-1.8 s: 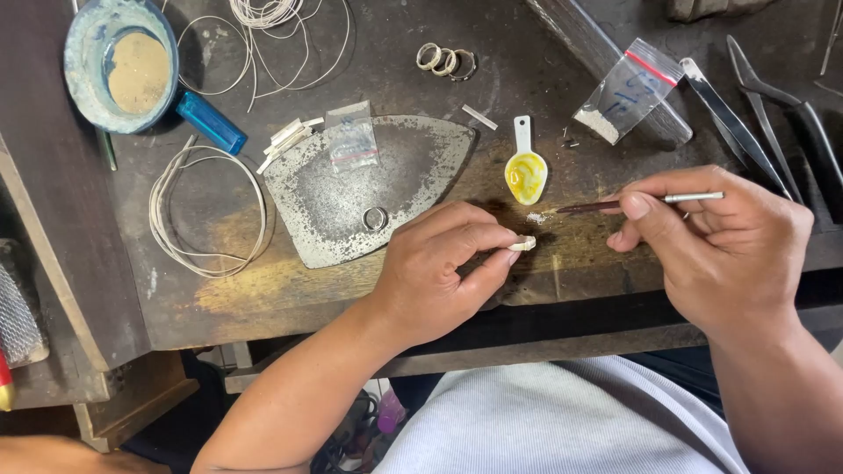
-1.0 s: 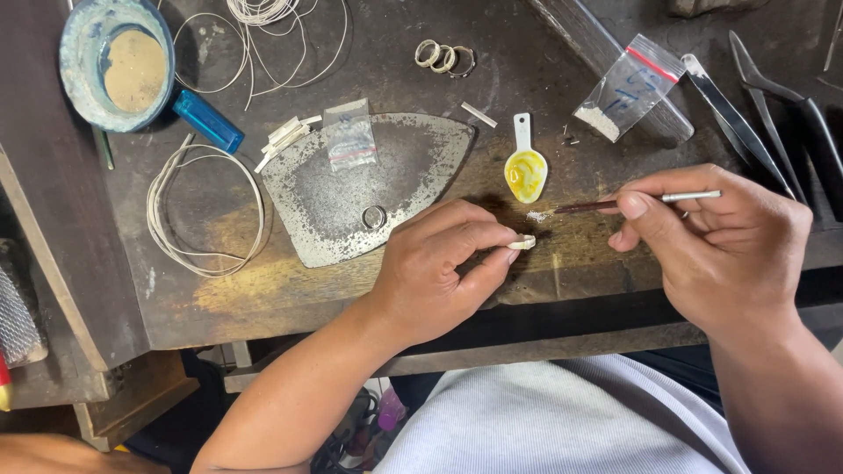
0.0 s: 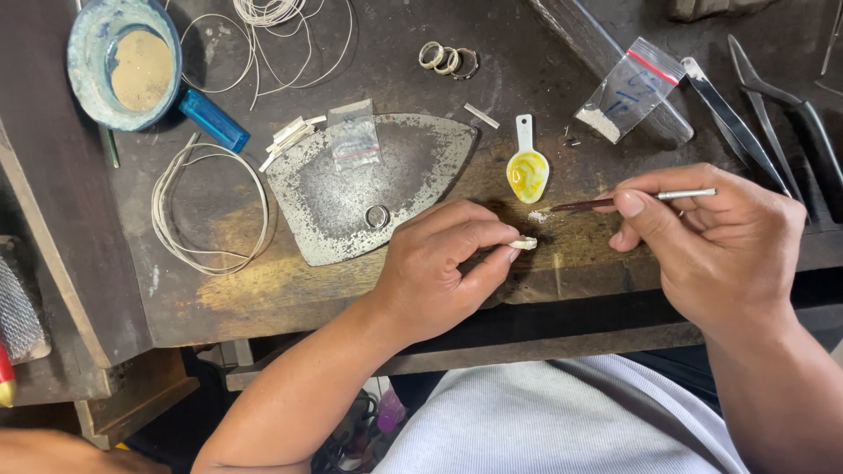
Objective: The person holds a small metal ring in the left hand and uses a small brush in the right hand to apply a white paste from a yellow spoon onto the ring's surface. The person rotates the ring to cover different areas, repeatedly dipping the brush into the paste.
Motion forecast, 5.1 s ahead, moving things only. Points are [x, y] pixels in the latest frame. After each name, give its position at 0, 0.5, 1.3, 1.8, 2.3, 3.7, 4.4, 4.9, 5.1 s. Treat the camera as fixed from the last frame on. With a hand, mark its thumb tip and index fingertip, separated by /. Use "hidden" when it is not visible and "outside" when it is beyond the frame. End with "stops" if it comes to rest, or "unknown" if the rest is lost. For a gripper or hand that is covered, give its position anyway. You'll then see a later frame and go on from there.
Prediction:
thin brown brush with silver end: [627, 201] [644, 208] [611, 221] [614, 225] [618, 224] [648, 207] [628, 211] stops
left hand: [515, 241]/[515, 237] [506, 241]/[517, 235] [506, 241]/[519, 234] [509, 240]/[520, 234] [510, 240]/[520, 234] [529, 238]/[519, 251] [534, 243]/[522, 247] stops
right hand: [621, 184]/[624, 186] [647, 195]/[646, 204] [613, 220]/[607, 213] [618, 235]/[613, 212] [627, 233]/[625, 213] [672, 194]/[653, 197] [651, 201]/[632, 203] stops

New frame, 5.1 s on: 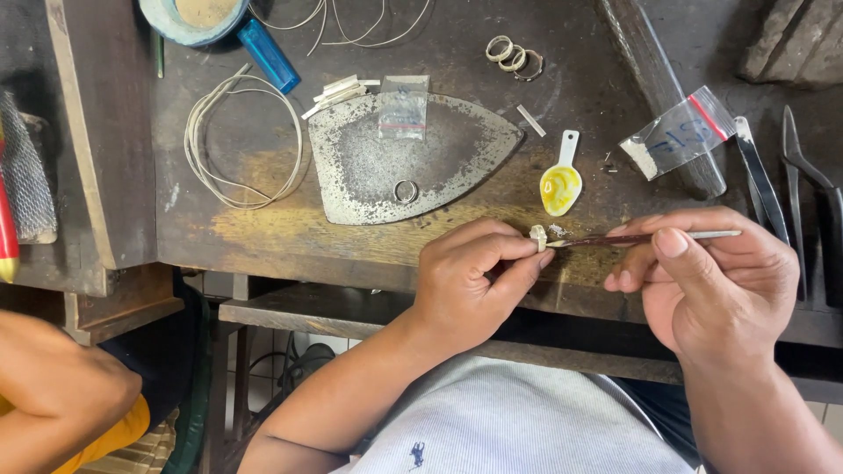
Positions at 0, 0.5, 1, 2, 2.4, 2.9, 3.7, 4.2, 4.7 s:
small silver ring: [539, 238] [539, 238] [540, 239] [541, 239] [541, 240] [541, 240] [544, 243] [518, 262] [522, 263]
left hand: [548, 248]/[537, 252] [548, 249]/[536, 253] [548, 249]/[536, 253] [548, 252]/[536, 253] [550, 249]/[538, 253] [550, 252]/[538, 253] [553, 253]/[540, 257] [527, 272]/[518, 277] [530, 277]/[520, 276]
right hand: [665, 237]/[646, 233] [665, 238]/[651, 234] [661, 235]/[650, 232] [664, 240]/[650, 234] [663, 238]/[653, 232] [663, 238]/[655, 232] [674, 240]/[656, 237] [670, 227]/[661, 235] [680, 245]/[657, 240]

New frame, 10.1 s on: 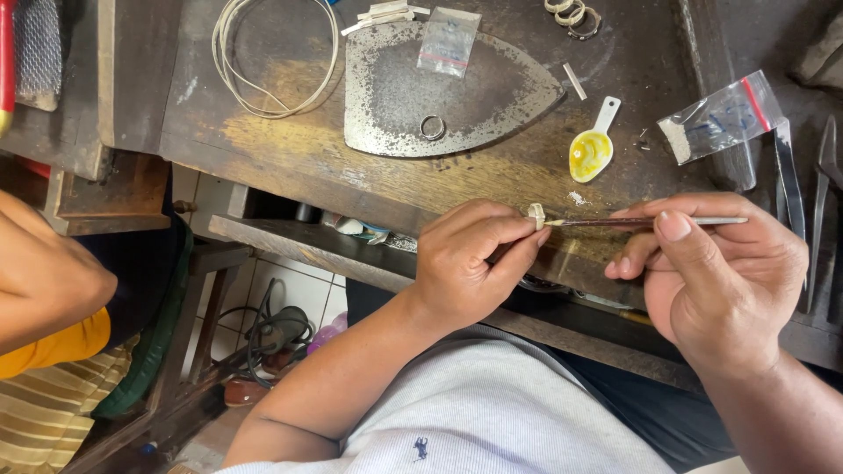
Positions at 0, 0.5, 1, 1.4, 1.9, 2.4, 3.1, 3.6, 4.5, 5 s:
thin brown brush with silver end: [645, 221] [645, 221] [645, 221] [643, 222] [659, 221] [647, 224] [650, 224] [650, 223] [687, 173] [672, 162]
right hand: [668, 217]/[654, 220] [665, 218]/[652, 222] [664, 217]/[651, 223] [662, 218]/[651, 225] [680, 212]/[668, 219] [660, 217]/[657, 221] [664, 216]/[659, 223] [664, 216]/[658, 220] [696, 160]/[687, 164] [678, 151]/[677, 150]

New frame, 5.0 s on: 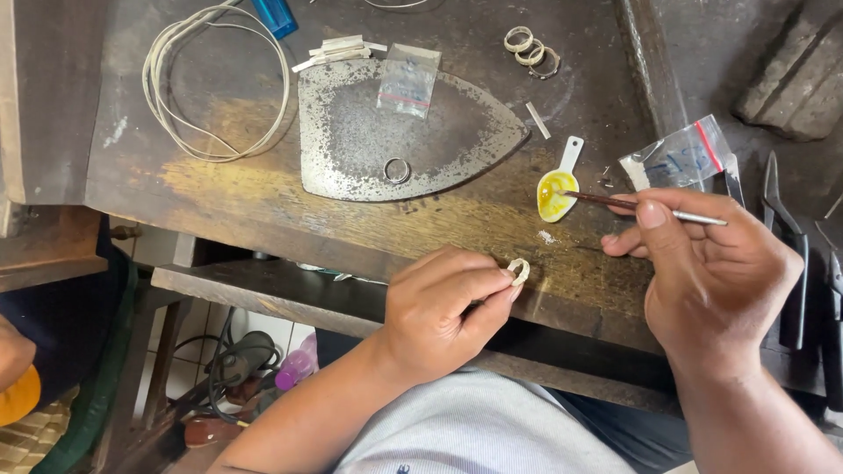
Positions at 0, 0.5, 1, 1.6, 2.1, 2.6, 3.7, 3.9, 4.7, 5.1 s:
small silver ring: [518, 273] [520, 281] [509, 277] [507, 281] [514, 272] [511, 255] stops
thin brown brush with silver end: [640, 207] [647, 211] [615, 264] [603, 261] [628, 260] [626, 257] [616, 257] stops
left hand: [515, 281]/[508, 283] [511, 279]/[508, 276] [504, 262]/[516, 264] [504, 266]/[512, 267] [504, 266]/[504, 264] [508, 263]/[501, 267] [508, 260]/[503, 267] [510, 259]/[502, 266] [517, 267]/[505, 266] [516, 267]/[505, 266]
right hand: [645, 197]/[644, 195] [654, 202]/[650, 199] [636, 255]/[621, 262] [620, 253]/[606, 256] [651, 254]/[633, 254] [643, 253]/[629, 253] [632, 255]/[619, 252] stops

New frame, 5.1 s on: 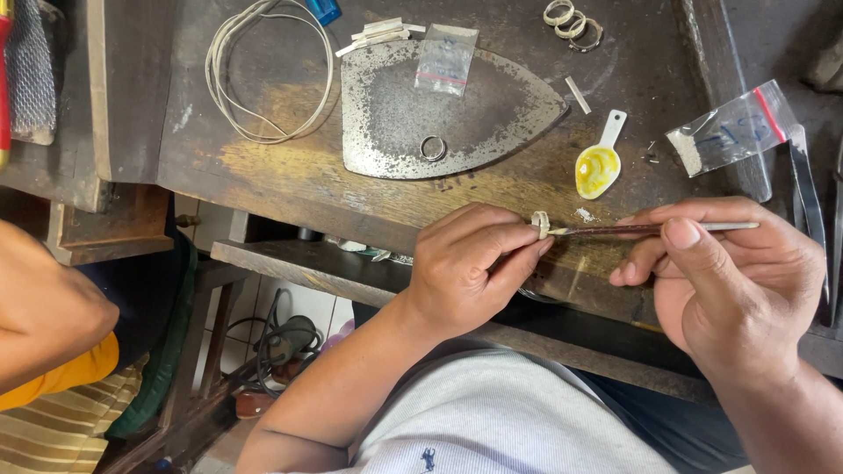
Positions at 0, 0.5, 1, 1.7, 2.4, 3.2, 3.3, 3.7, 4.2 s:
thin brown brush with silver end: [652, 229] [654, 229] [705, 195] [690, 178] [642, 220] [638, 218] [658, 216] [685, 202] [682, 204]
right hand: [674, 227]/[660, 226] [678, 228]/[662, 226] [720, 179]/[704, 190] [689, 170]/[690, 168] [676, 224]/[657, 212] [668, 226]/[649, 207] [688, 221]/[668, 209] [689, 181]/[683, 193] [686, 185]/[683, 193]

